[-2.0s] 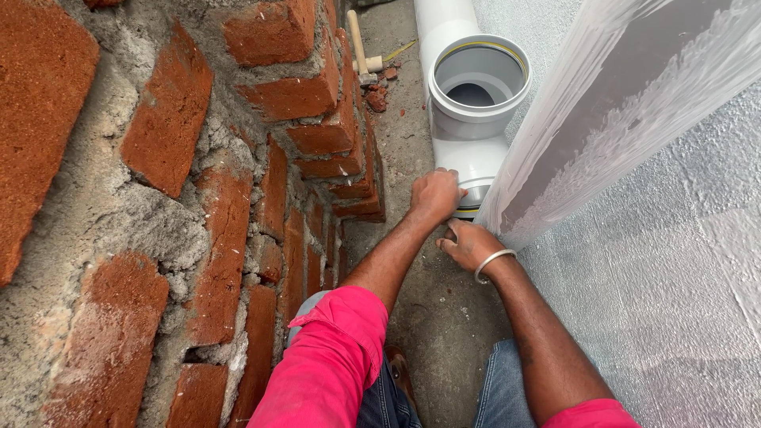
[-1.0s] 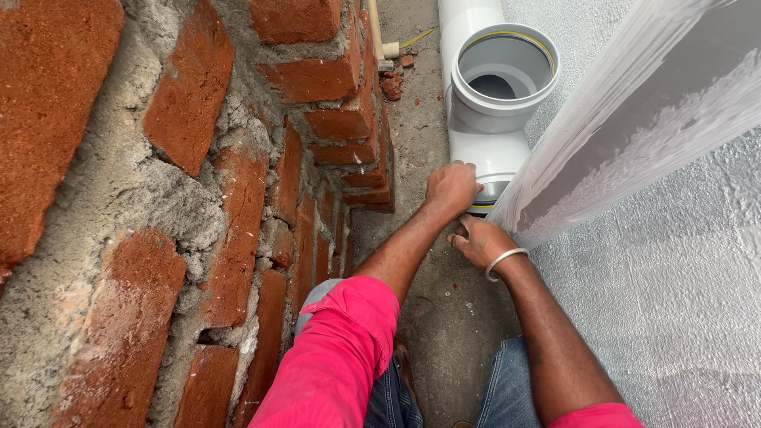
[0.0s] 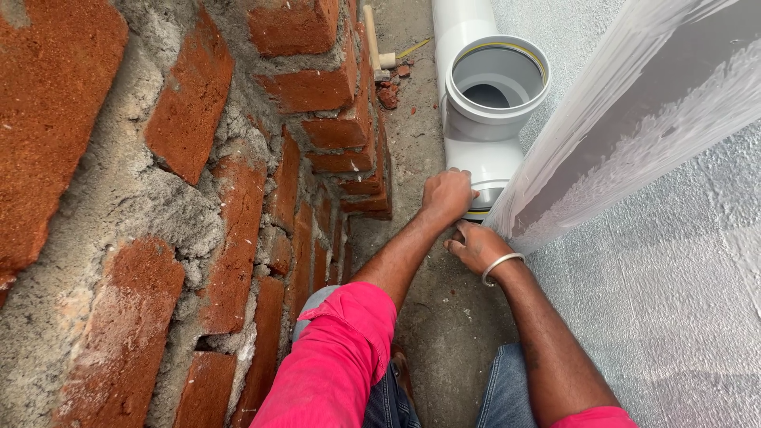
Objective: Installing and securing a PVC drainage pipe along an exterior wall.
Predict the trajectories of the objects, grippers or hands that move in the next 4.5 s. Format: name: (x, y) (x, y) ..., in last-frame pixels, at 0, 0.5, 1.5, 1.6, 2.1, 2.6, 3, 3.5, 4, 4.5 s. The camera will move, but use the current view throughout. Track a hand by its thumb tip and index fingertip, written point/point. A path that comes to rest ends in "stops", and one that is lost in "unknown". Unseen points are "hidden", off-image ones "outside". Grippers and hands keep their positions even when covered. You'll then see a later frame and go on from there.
right hand: (447, 246)/(457, 238) (447, 246)/(458, 236) (448, 246)/(458, 237) (448, 246)/(458, 238) (448, 245)/(459, 239) (448, 245)/(458, 243) (447, 246)/(458, 245) (447, 247)/(455, 246) (452, 251)/(458, 244) (462, 205)/(489, 190)

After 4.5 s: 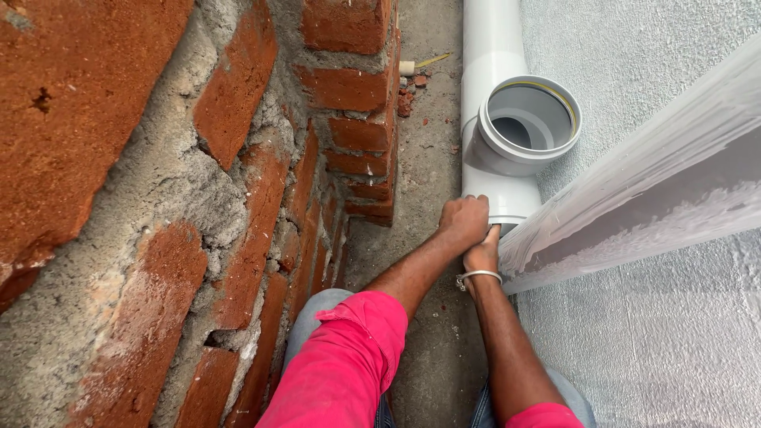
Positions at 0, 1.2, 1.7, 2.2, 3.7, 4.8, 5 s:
left hand: (483, 222)/(474, 210) (508, 229)/(493, 214) (507, 225)/(491, 211) (507, 224)/(490, 210) (490, 218)/(475, 228) (494, 218)/(488, 226) (493, 216)/(488, 225)
right hand: (469, 228)/(496, 218) (480, 212)/(466, 214) (483, 212)/(468, 218) (481, 212)/(471, 218) (502, 202)/(489, 210) (506, 200)/(490, 206) (506, 199)/(490, 204)

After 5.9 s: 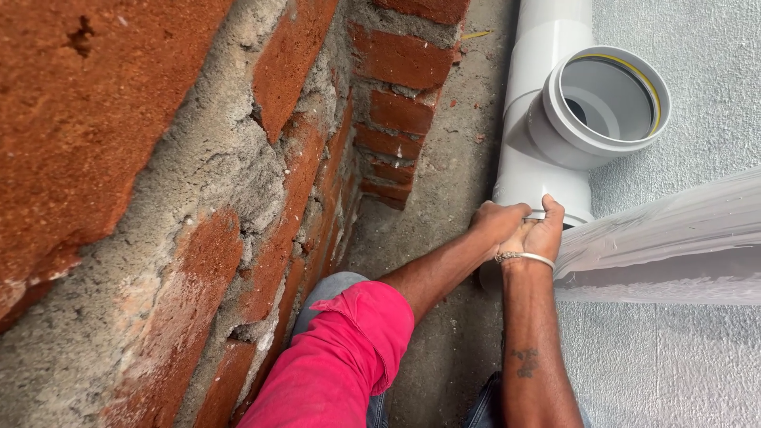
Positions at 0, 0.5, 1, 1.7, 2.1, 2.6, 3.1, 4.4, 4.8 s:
white PVC drainage pipe with tee fitting: (547, 119) (549, 120) (549, 119) (548, 109) (548, 108) (545, 110) (542, 112) (569, 125) (564, 121)
left hand: (526, 213)/(518, 222) (524, 213)/(518, 221) (531, 212)/(524, 222) (541, 207)/(523, 215) (542, 206)/(525, 215) (539, 206)/(521, 216) (533, 207)/(517, 216) (495, 228)/(490, 230) (497, 226)/(492, 228)
right hand: (549, 198)/(526, 194) (548, 198)/(523, 194) (552, 195)/(531, 190) (565, 190)/(545, 175) (567, 191)/(547, 175) (564, 192)/(544, 177) (548, 192)/(526, 186) (541, 198)/(541, 204) (544, 196)/(541, 203)

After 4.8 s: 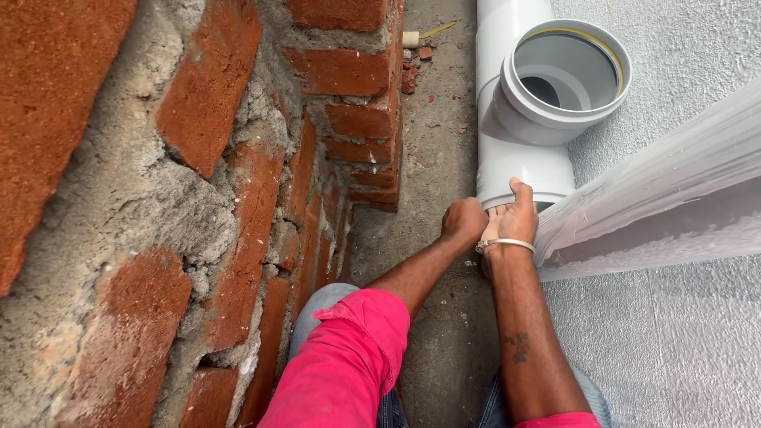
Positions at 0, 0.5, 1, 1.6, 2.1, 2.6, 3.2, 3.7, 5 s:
left hand: (479, 218)/(475, 221) (482, 215)/(478, 220) (486, 214)/(479, 218) (485, 211)/(479, 216) (486, 209)/(481, 214) stops
right hand: (512, 182)/(516, 188) (515, 181)/(515, 188) (518, 180)/(516, 187) (519, 180)/(517, 188) (520, 178)/(517, 186) (522, 176)/(522, 182) (525, 173)/(523, 171) (522, 175)/(522, 175) (510, 181)/(514, 180)

